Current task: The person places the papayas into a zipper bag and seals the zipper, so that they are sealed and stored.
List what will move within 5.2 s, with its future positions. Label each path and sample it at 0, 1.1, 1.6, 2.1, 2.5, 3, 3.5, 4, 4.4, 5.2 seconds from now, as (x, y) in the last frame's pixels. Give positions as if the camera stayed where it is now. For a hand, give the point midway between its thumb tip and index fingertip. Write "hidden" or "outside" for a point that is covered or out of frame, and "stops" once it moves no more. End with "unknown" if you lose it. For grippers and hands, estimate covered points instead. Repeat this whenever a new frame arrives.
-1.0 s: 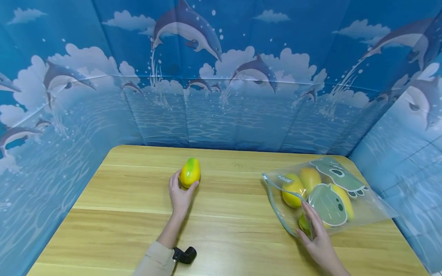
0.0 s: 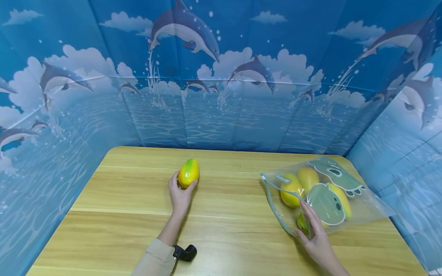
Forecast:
yellow-green papaya: (189, 173) (237, 188) (262, 201) (270, 203) (275, 204) (282, 205) (287, 204) (290, 203) (291, 201) (293, 197)
left hand: (196, 176) (239, 191) (263, 202) (273, 203) (277, 204) (285, 205) (290, 206) (292, 202) (292, 200) (293, 198)

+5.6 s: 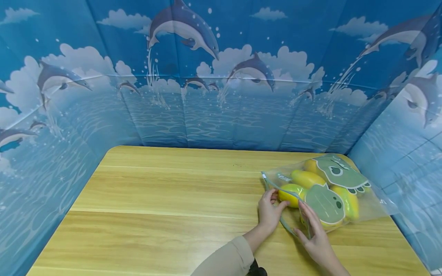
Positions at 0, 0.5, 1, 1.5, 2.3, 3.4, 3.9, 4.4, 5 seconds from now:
left hand: (293, 195) (292, 194) (295, 195) (295, 194) (271, 180) (276, 178) stops
right hand: (304, 218) (304, 218) (303, 217) (303, 217) (303, 217) (300, 217) (306, 189) (293, 158) (278, 165)

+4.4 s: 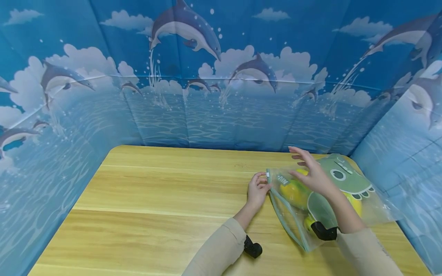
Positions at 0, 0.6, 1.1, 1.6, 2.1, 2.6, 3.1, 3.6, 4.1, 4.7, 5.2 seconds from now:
left hand: (276, 179) (277, 179) (276, 179) (276, 180) (278, 175) (278, 176) (280, 182) (285, 194) (292, 207) (303, 230) (308, 245)
right hand: (295, 160) (280, 166) (277, 171) (276, 171) (278, 172) (279, 173) (281, 170) (282, 168) (283, 167) (285, 163) (285, 163)

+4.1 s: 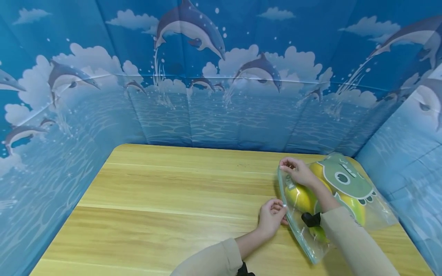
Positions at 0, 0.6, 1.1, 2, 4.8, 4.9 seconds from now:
clear zipper bag with green cartoon print: (334, 202) (336, 202) (335, 203) (333, 202) (326, 204) (324, 204)
left hand: (294, 207) (306, 231) (311, 246) (299, 217) (296, 202) (294, 201)
right hand: (286, 167) (289, 164) (289, 163) (286, 164) (362, 178) unknown

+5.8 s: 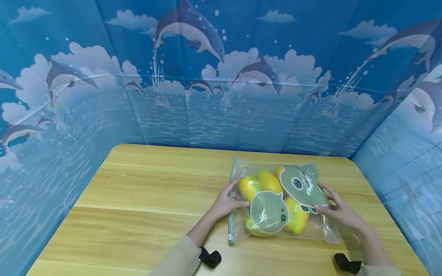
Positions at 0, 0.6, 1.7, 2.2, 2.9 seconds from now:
clear zipper bag with green cartoon print: (280, 201) (245, 201) (225, 206) stops
left hand: (251, 189) (219, 188) (198, 193) (184, 173) (173, 154)
right hand: (325, 194) (291, 198) (272, 202) (298, 168) (307, 149)

